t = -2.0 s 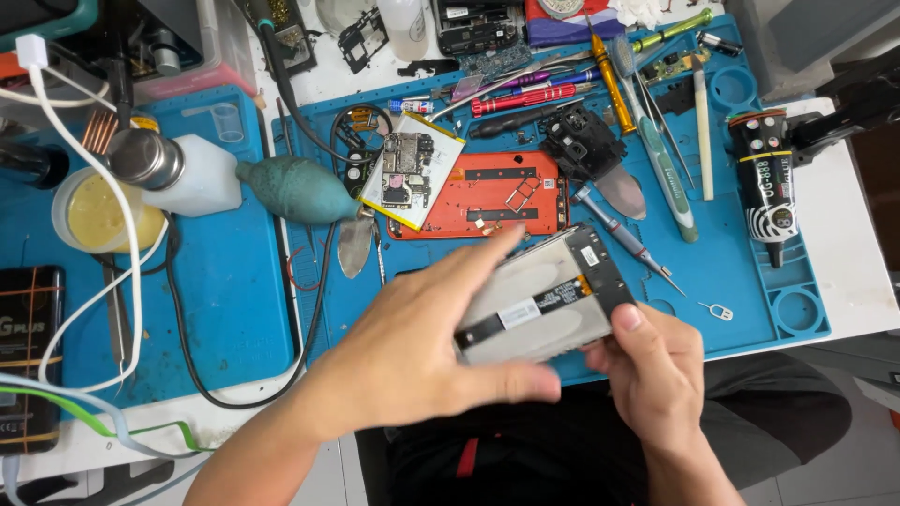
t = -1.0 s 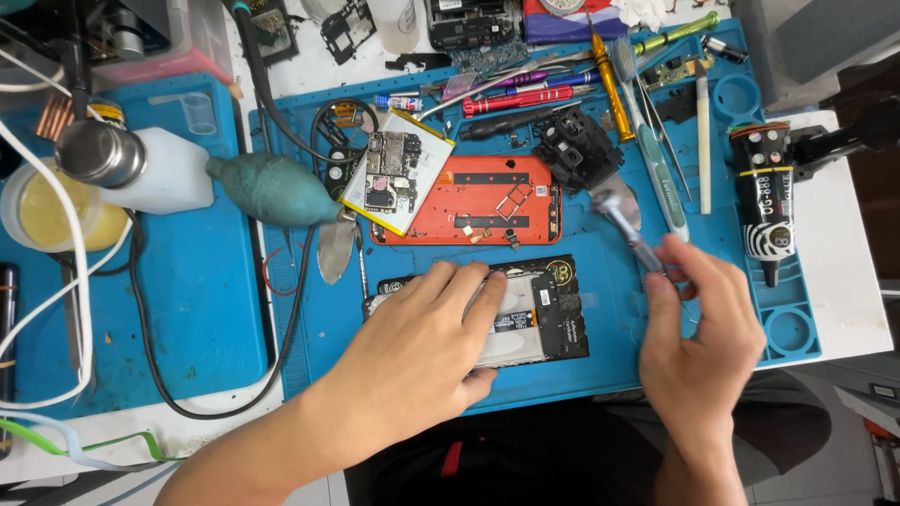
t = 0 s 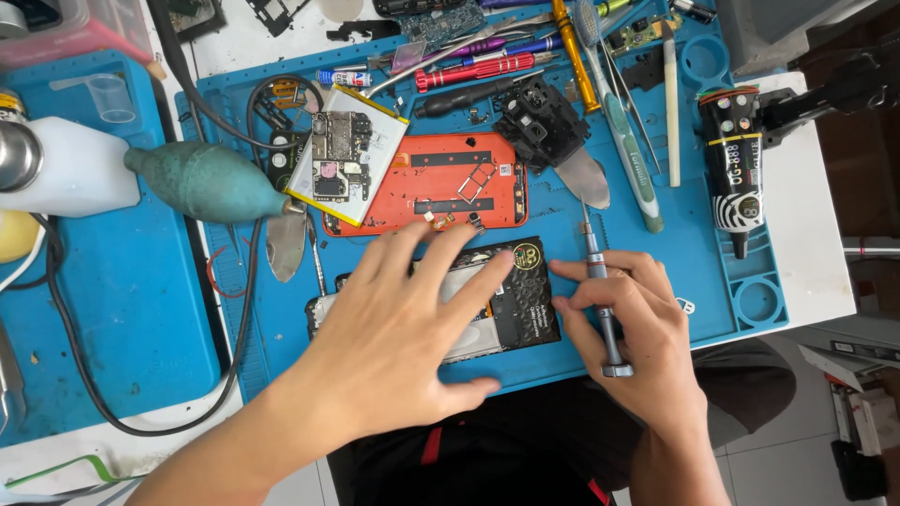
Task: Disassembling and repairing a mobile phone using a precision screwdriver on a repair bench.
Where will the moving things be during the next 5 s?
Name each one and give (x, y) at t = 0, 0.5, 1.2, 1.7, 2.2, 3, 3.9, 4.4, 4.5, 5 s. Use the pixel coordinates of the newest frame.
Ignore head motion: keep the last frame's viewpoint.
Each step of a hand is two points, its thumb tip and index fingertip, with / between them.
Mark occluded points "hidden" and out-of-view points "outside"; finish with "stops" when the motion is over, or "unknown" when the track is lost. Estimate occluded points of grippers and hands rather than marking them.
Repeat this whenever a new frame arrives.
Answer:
gray precision screwdriver: (602, 295) (604, 277) (618, 307) (837, 314) (757, 263) (774, 319) (683, 324) (762, 366) (746, 360) (656, 284)
small strip of clear tape: (557, 286) (557, 286) (560, 299) (709, 302) (655, 268) (647, 270) stops
left hand: (493, 389)/(504, 259) (522, 397)/(540, 264) (524, 398)/(542, 263) (525, 397)/(547, 262) (533, 393)/(551, 261) (530, 395)/(548, 262) (527, 396)/(543, 262) (525, 399)/(541, 261) (525, 388)/(523, 249) (343, 211)/(374, 183)
right hand: (560, 298)/(577, 310) (563, 293)/(577, 283) (566, 310)/(615, 322) (720, 313)/(817, 312) (651, 270)/(715, 260) (734, 295)/(741, 318) (636, 306)/(644, 323) (716, 330)/(735, 353) (712, 327)/(717, 345) (652, 264)/(622, 233)

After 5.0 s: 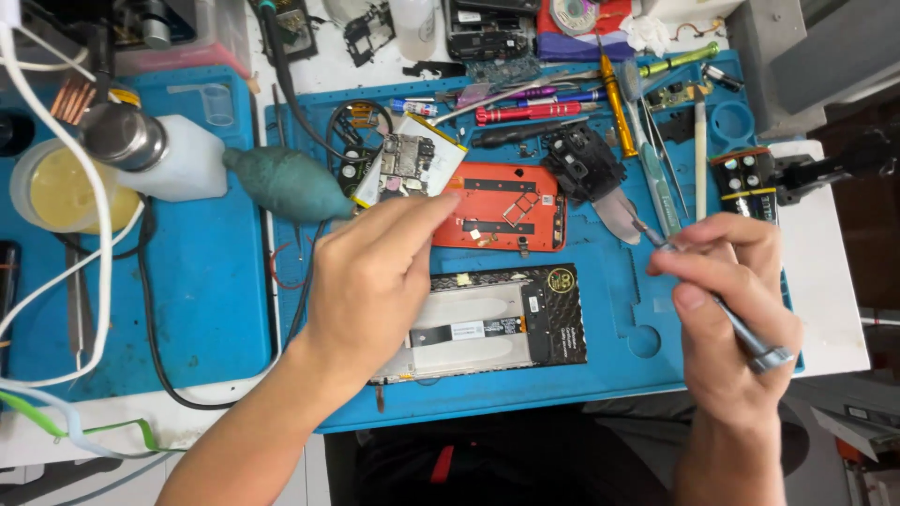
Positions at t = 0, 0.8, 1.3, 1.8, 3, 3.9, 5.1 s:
gray precision screwdriver: (707, 292) (564, 200) (597, 192) (601, 196) (584, 230) (585, 283) (588, 289)
left hand: (418, 218)/(452, 196) (427, 209)/(437, 195) (481, 233)/(471, 235) (485, 232)/(472, 237) (501, 276)/(489, 258) (457, 236)/(453, 233) (522, 323)/(521, 323)
right hand: (689, 289)/(662, 261) (535, 203)/(557, 194) (584, 189)/(600, 184) (582, 199)/(600, 189) (577, 252)/(608, 190) (605, 297)/(614, 282) (607, 302)/(616, 311)

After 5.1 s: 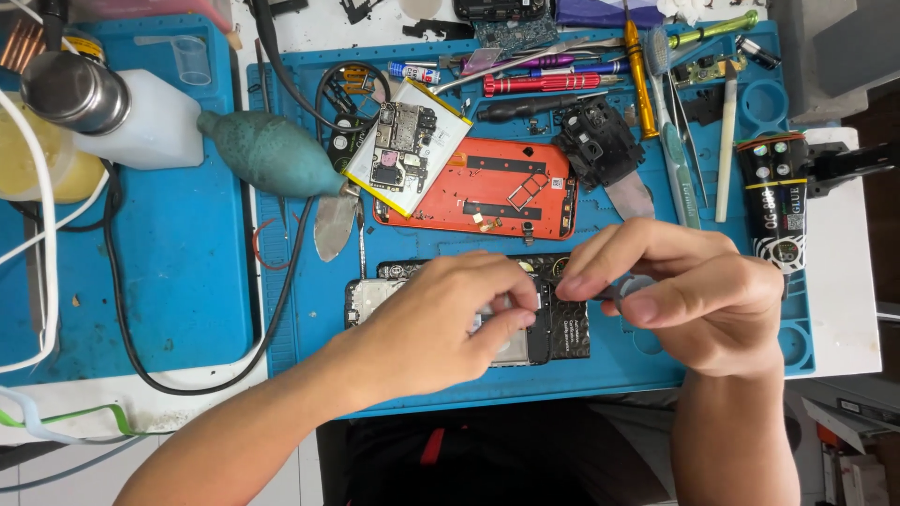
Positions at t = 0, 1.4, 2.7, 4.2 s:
gray precision screwdriver: (612, 290) (653, 291) (603, 295) (600, 311)
left hand: (529, 318)/(528, 317) (526, 305)/(549, 262) (498, 296)/(551, 231) (489, 294)/(542, 222)
right hand: (631, 304)/(644, 317) (634, 303)/(763, 277) (592, 308)/(638, 292) (637, 342)/(626, 336)

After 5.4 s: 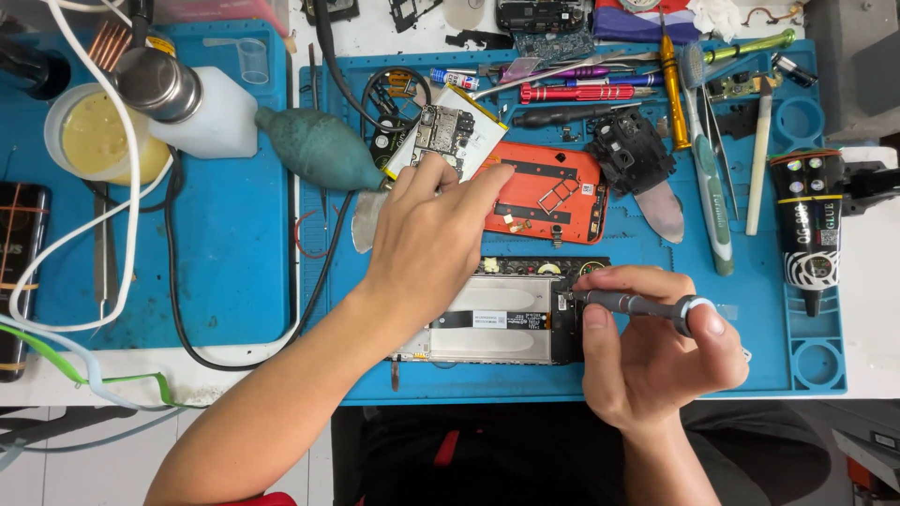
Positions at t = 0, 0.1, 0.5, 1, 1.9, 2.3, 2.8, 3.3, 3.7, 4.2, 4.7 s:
gray precision screwdriver: (636, 305) (638, 305) (638, 305) (719, 325) (704, 345) (691, 346) (664, 329) (631, 314) (627, 332) (616, 332) (614, 331)
left hand: (446, 210)/(499, 175) (450, 206)/(501, 168) (455, 196)/(498, 172) (539, 263)/(541, 227) (560, 293)/(574, 282) (562, 292)/(574, 281) (552, 295)/(585, 286) (530, 259)/(564, 254) (487, 204)/(490, 212) (463, 198)/(485, 190) (491, 189)/(484, 200)
right hand: (601, 306)/(697, 316) (601, 305)/(698, 316) (601, 304)/(695, 313) (690, 314)/(853, 356) (670, 336)/(843, 396) (650, 332)/(809, 396) (631, 319)/(746, 351) (574, 369)/(693, 324) (645, 382)/(675, 355) (626, 348)/(657, 346) (593, 335)/(648, 345)

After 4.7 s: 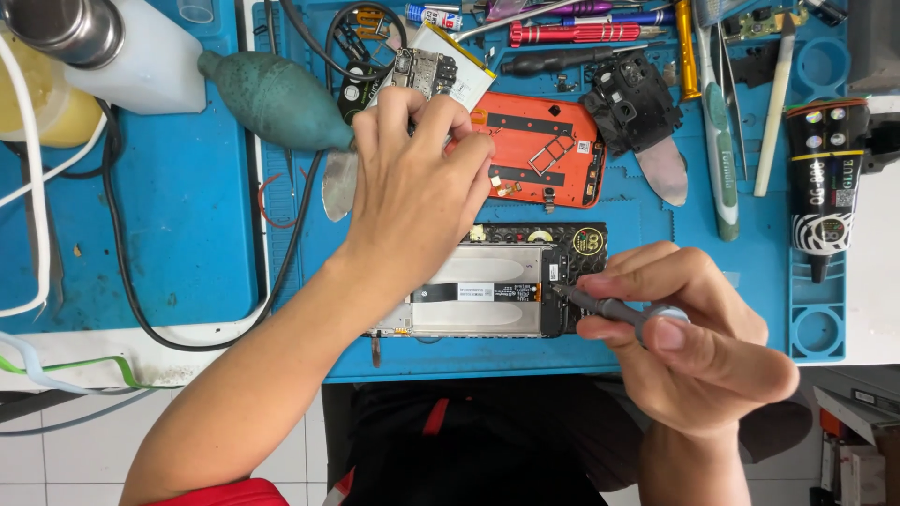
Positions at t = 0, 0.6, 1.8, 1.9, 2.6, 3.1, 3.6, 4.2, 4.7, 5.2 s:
gray precision screwdriver: (619, 312) (746, 302) (675, 331) (663, 328) (646, 325) (611, 358) (607, 360) (605, 345) (627, 340) (713, 287)
left hand: (480, 150)/(472, 163) (543, 258)/(545, 245) (551, 290)/(550, 233) (541, 284)/(549, 231) (511, 298)/(567, 264) (461, 171)/(471, 152) (429, 143)/(447, 150) (416, 155)/(407, 177) (396, 151)/(409, 182) (545, 273)/(546, 285)
right hand: (593, 315)/(659, 331) (668, 292)/(872, 333) (620, 310)/(820, 412) (618, 329)/(784, 397) (614, 330)/(748, 358) (614, 397)/(674, 399) (577, 369)/(696, 405) (589, 351)/(670, 369) (619, 347)/(701, 383) (727, 292)/(838, 279)

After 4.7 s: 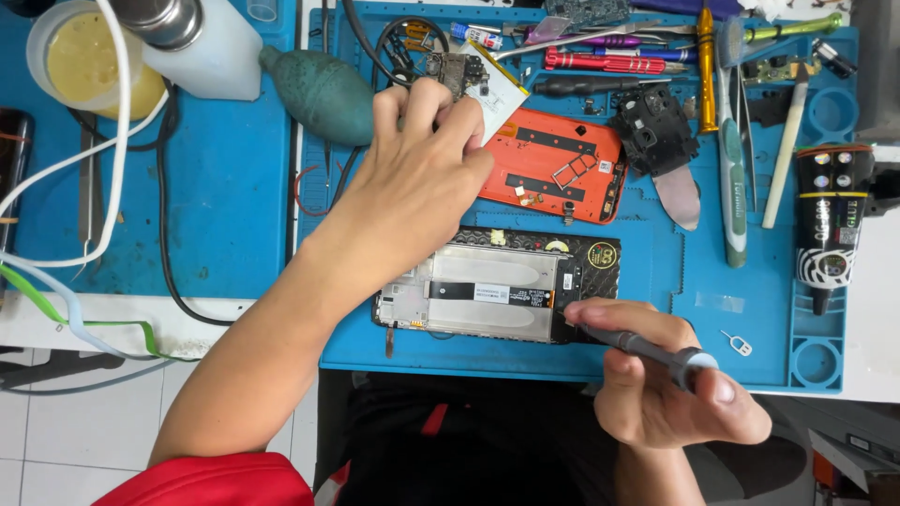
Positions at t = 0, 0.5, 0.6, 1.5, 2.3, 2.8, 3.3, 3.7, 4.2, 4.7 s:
gray precision screwdriver: (640, 346) (719, 310) (727, 318) (703, 338) (705, 338) (695, 336) (663, 351) (661, 359) (662, 359) (647, 361)
left hand: (431, 158)/(441, 187) (563, 282)/(564, 292) (580, 296)/(576, 303) (566, 293)/(584, 264) (550, 339)/(578, 258) (553, 335)/(562, 293) (548, 334)/(565, 291) stops
right hand: (630, 354)/(708, 386) (732, 315)/(836, 312) (739, 326)/(849, 330) (674, 339)/(792, 381) (675, 340)/(811, 366) (664, 340)/(793, 361) (611, 374)/(731, 377) (686, 402)/(733, 374) (655, 369)/(742, 383) (610, 366)/(723, 402)

